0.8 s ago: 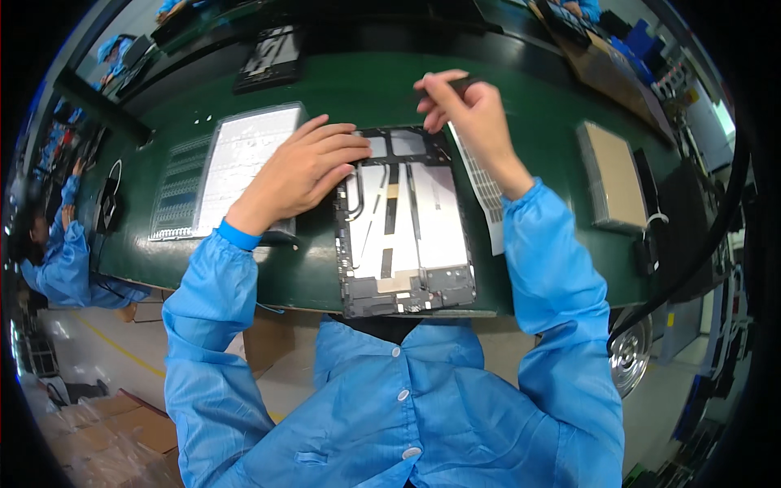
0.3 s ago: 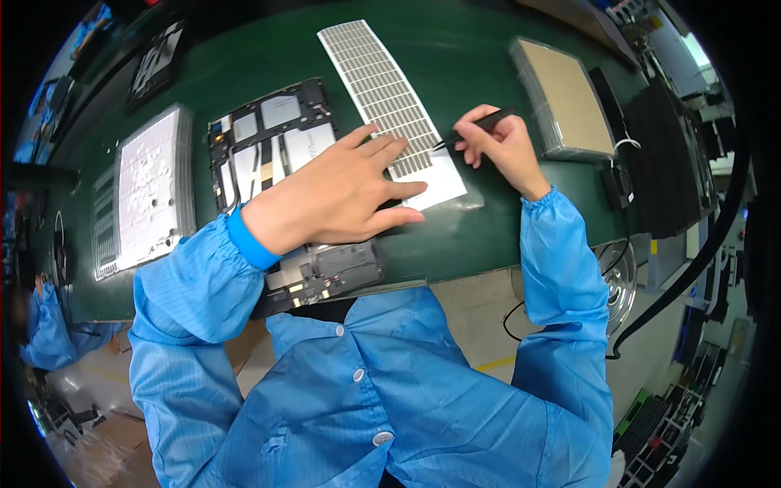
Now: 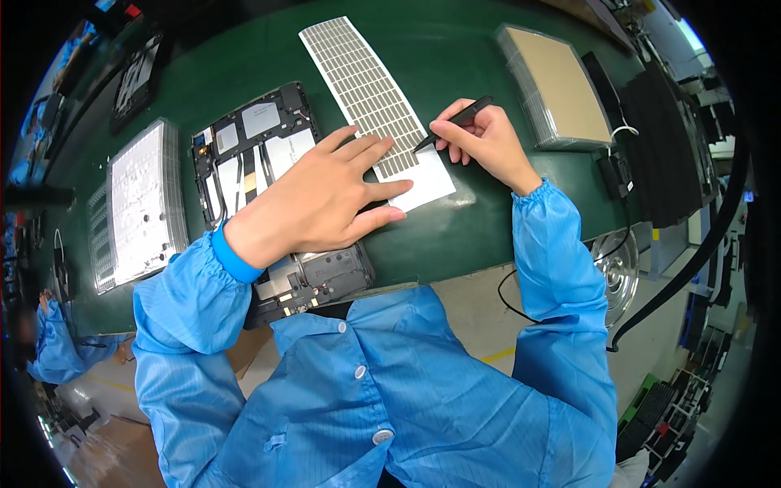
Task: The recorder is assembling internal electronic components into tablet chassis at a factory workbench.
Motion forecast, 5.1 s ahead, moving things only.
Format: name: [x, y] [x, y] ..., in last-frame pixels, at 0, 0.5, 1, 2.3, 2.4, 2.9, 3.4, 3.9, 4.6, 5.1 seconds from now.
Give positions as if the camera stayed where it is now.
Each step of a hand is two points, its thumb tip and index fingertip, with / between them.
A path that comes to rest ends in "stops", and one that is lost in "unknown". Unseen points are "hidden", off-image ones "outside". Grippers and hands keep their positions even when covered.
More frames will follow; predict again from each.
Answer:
black tweezers: [454, 123] [405, 65] [320, 57] [137, 200] [130, 182] [132, 186] [138, 174] [184, 72] [340, 80] [329, 85]
small round wired component: hidden hidden hidden hidden hidden [142, 227] [138, 228] [140, 131] [293, 124] [294, 123]
small gray adhesive strip: [412, 156] [350, 93] [276, 103] hidden hidden hidden hidden hidden hidden hidden
left hand: [393, 212]/[406, 181] [290, 134]/[301, 119] [252, 126]/[260, 118] [173, 268]/[169, 268] [144, 254]/[140, 254] [146, 234]/[139, 235] [144, 242]/[137, 239] [143, 154]/[140, 144] [287, 126]/[281, 124] [291, 131]/[280, 127]
right hand: [436, 124]/[438, 127] [391, 59]/[388, 70] [296, 58]/[308, 71] [150, 227]/[139, 218] [136, 212]/[131, 196] [128, 219]/[123, 200] [127, 208]/[125, 191] [143, 121]/[149, 98] [308, 109]/[311, 79] [299, 119]/[302, 78]

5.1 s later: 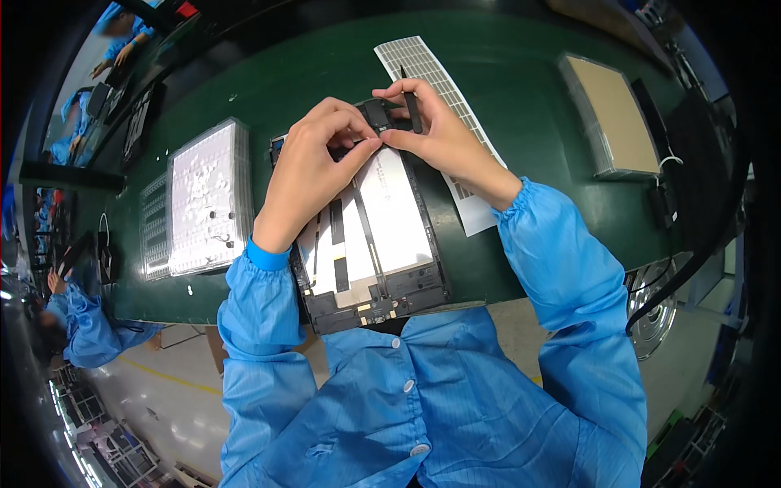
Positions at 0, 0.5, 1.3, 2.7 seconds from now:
black tweezers: [411, 104] [401, 102] [482, 28] [514, 153]
open tablet chassis: [364, 223] [364, 223] [343, 136] [285, 48]
left hand: [375, 146]/[364, 140] [370, 142]/[364, 137] [296, 125]/[264, 105] [451, 262]/[474, 218]
right hand: [382, 134]/[384, 94] [383, 138]/[383, 93] [448, 62]/[443, 20] [503, 154]/[497, 157]

